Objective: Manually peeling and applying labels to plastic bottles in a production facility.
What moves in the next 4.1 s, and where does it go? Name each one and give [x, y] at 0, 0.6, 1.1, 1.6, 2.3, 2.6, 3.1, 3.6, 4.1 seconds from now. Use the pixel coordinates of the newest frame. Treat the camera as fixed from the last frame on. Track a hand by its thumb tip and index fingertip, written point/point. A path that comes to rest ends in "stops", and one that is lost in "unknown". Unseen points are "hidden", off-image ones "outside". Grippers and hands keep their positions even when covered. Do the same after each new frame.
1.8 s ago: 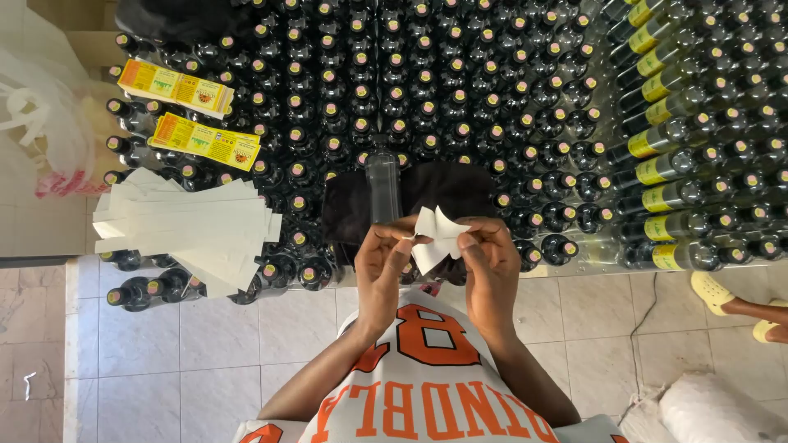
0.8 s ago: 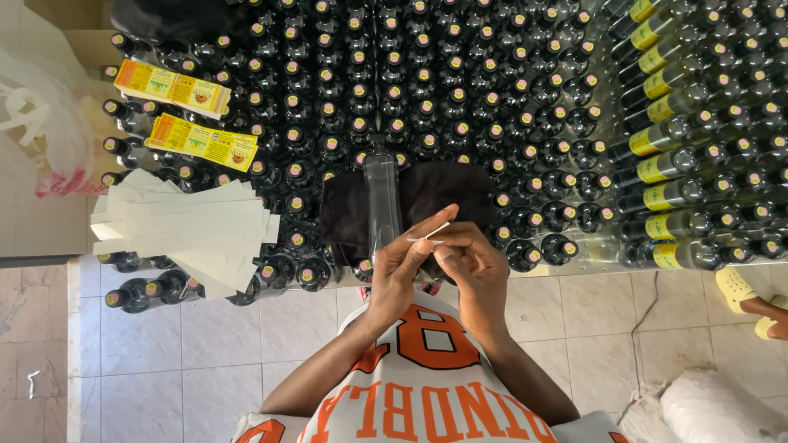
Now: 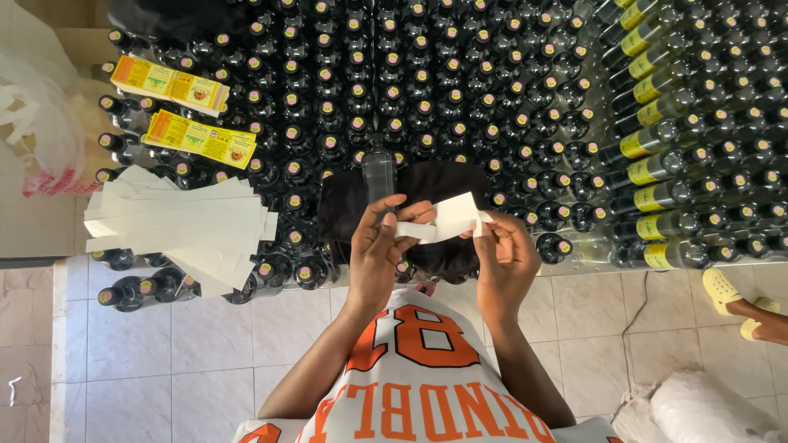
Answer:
yellow adhesive label: [457, 215] [470, 226] [463, 201] [496, 216] [399, 230] [383, 239] [390, 216] [387, 197] [386, 190]
white backing paper strip: [419, 230] [429, 233] [332, 203] [184, 218] stops
left hand: [389, 214]/[404, 198] [422, 224]/[445, 214] [267, 205]/[280, 185] [106, 209]/[89, 188] [373, 251]/[367, 231] [350, 252]/[344, 234] [356, 214]/[356, 217] [355, 194]/[346, 209] [354, 188]/[347, 202]
right hand: [480, 226]/[481, 214] [446, 232]/[440, 223] [515, 222]/[513, 218] [528, 233]/[529, 228] [386, 285]/[376, 268] [402, 272]/[408, 253] [411, 210]/[414, 212] [402, 190]/[410, 194] [401, 183]/[411, 189]

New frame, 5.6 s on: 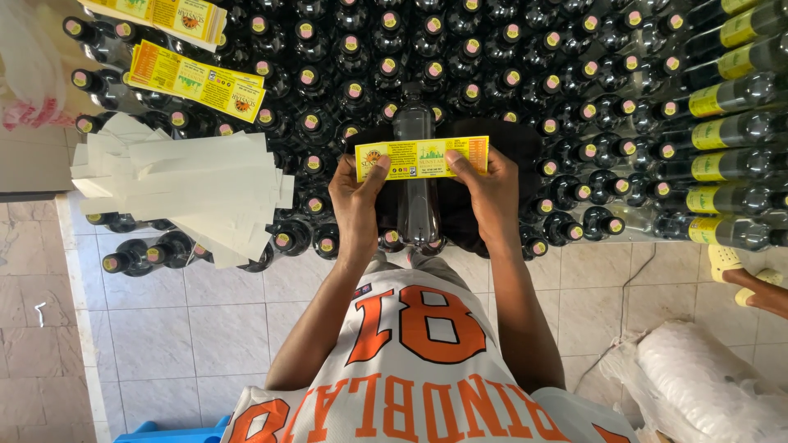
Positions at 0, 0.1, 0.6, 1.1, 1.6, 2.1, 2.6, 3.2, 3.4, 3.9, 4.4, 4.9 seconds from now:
clear plastic bottle with black cap: [417, 165] [417, 165] [417, 165] [417, 165] [453, 166] [523, 164] [461, 200] [451, 197] [443, 189] [457, 190] [468, 189] [472, 187]
yellow adhesive label: [421, 158] [421, 157] [421, 157] [421, 157] [460, 185] [508, 204] [462, 237] [458, 200] [452, 186] [457, 197] [467, 197] [476, 189]
left hand: [385, 153]/[374, 170] [386, 153]/[373, 170] [384, 153]/[372, 170] [390, 157]/[380, 172] [409, 165]/[389, 184] [448, 177]/[412, 154] [421, 196]/[451, 194] [397, 172]/[449, 153] [416, 187]/[417, 149] [450, 197]/[426, 143] [472, 193]/[436, 128] [477, 188]/[451, 131]
right hand: [440, 152]/[447, 154] [441, 152]/[448, 154] [442, 152]/[449, 153] [434, 153]/[444, 156] [491, 244]/[495, 162] [442, 236]/[467, 188] [441, 236]/[474, 201] [464, 276]/[446, 228] [464, 246]/[455, 187] [463, 262]/[475, 194] [461, 254]/[497, 192] [470, 242]/[517, 194]

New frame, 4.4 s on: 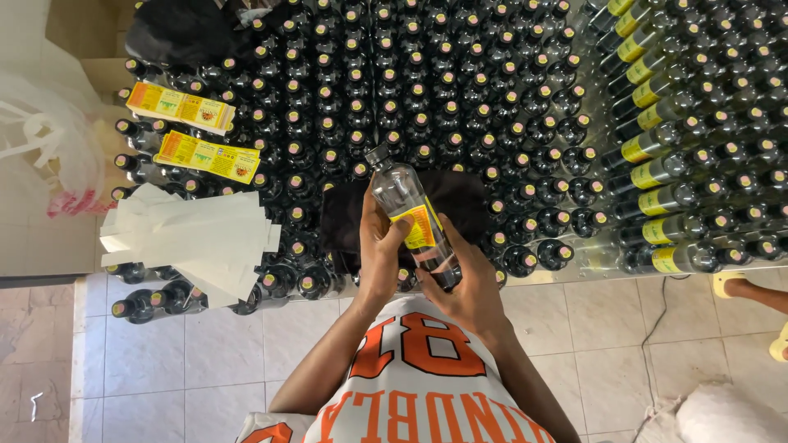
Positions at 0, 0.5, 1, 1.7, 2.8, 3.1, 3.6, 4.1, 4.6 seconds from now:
clear plastic bottle with black cap: [414, 218] [418, 217] [424, 216] [438, 215] [676, 227] [734, 84] [640, 122] [631, 122] [631, 122]
yellow adhesive label: [416, 226] [423, 219] [429, 217] [441, 216] [627, 231] [707, 92] [628, 127] [621, 127] [621, 127]
clear plastic bottle with black cap: [554, 253] [554, 253] [554, 253] [554, 253] [554, 253] [554, 253] [554, 253] [554, 253] [589, 225]
left hand: [414, 218]/[384, 172] [421, 216]/[398, 175] [426, 212]/[408, 176] [455, 218]/[435, 186] [627, 258]/[645, 191] [519, 246]/[509, 202] [420, 286]/[414, 271] [474, 272]/[473, 261] [425, 253]/[432, 249]
right hand: [414, 273]/[438, 219] [422, 264]/[452, 218] [436, 256]/[460, 220] [451, 252]/[473, 221] [735, 236]/[745, 206] outside [656, 103]/[671, 93] [661, 118]/[672, 94] [584, 236]/[596, 213]

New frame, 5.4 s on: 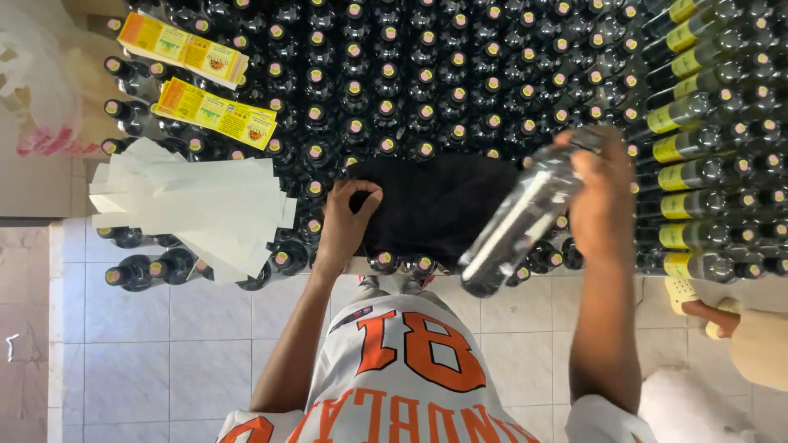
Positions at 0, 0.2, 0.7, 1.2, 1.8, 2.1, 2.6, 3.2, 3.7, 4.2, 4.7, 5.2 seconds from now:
clear plastic bottle with black cap: [527, 215] [444, 202] [406, 196] stops
black cloth: [428, 207] [428, 207] [428, 207] [428, 207] [428, 207] [428, 207] [438, 212] [434, 218] [444, 226] stops
left hand: [380, 193]/[379, 187] [387, 190]/[380, 187] [369, 172]/[372, 155] [362, 183]/[367, 160] [351, 171]/[360, 164] [357, 173]/[361, 162] [350, 180]/[345, 161] [374, 179]/[366, 181] [383, 210]/[392, 181] [440, 233]/[468, 180] [552, 367]/[592, 253] [530, 269]/[560, 159]
right hand: [566, 151]/[560, 135] [444, 128]/[441, 134] [398, 127]/[406, 133] [389, 149]/[405, 123] [405, 146]/[399, 114] [408, 147]/[403, 118] [485, 175]/[501, 163] [445, 185]/[441, 174] [524, 219]/[514, 191] [556, 333]/[510, 265] [531, 305]/[567, 228] [522, 331]/[491, 261]

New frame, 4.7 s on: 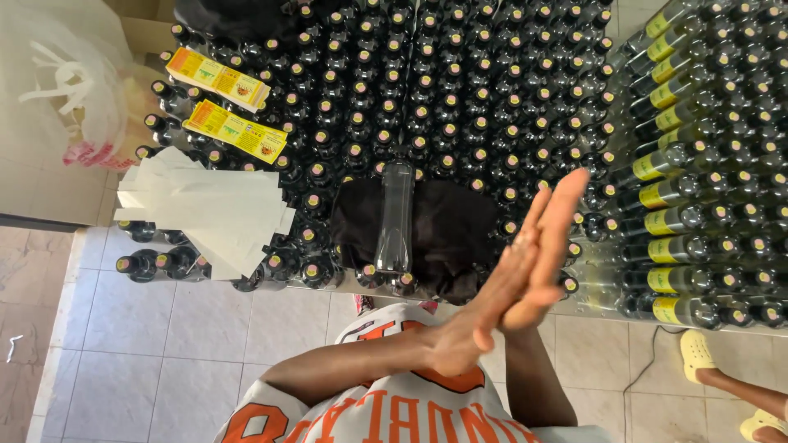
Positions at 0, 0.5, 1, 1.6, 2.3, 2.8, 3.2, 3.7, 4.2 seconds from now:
left hand: [490, 351]/[539, 258] [468, 254]/[498, 166] [507, 323]/[554, 270] [431, 272]/[470, 186] [410, 282]/[492, 212] [453, 296]/[480, 241] [351, 203]/[365, 187] [280, 167]/[272, 140] [287, 168]/[281, 150]
right hand: [479, 298]/[509, 228] [477, 330]/[455, 265] [503, 339]/[497, 246] [491, 317]/[477, 243] [495, 257]/[506, 228] [451, 327]/[456, 254] [546, 254]/[515, 250] [557, 276]/[539, 267] [533, 250]/[518, 254]

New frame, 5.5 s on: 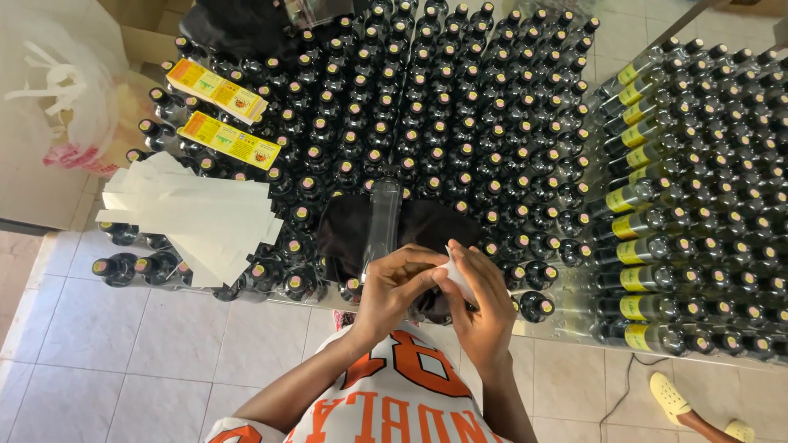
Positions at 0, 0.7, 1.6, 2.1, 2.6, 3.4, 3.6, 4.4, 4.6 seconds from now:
yellow adhesive label: [458, 273] [472, 288] [467, 270] [444, 271] [448, 283] [421, 280] [393, 286] [423, 256] [408, 261]
white backing paper strip: [458, 277] [469, 294] [461, 272] [446, 273] [448, 283] [428, 290] [404, 284] [190, 215] [177, 205]
left hand: [441, 273]/[446, 259] [457, 285]/[461, 270] [457, 273]/[459, 257] [439, 259]/[437, 238] [453, 276]/[459, 262] [419, 281]/[452, 271] [388, 268]/[411, 270] [128, 202]/[128, 188] [137, 198]/[131, 182]
right hand: [442, 279]/[454, 256] [473, 286]/[480, 275] [477, 273]/[486, 256] [466, 296]/[473, 263] [482, 291]/[480, 289] [439, 299]/[435, 288] [422, 295]/[420, 283] [473, 283]/[476, 277] [470, 290]/[476, 283]

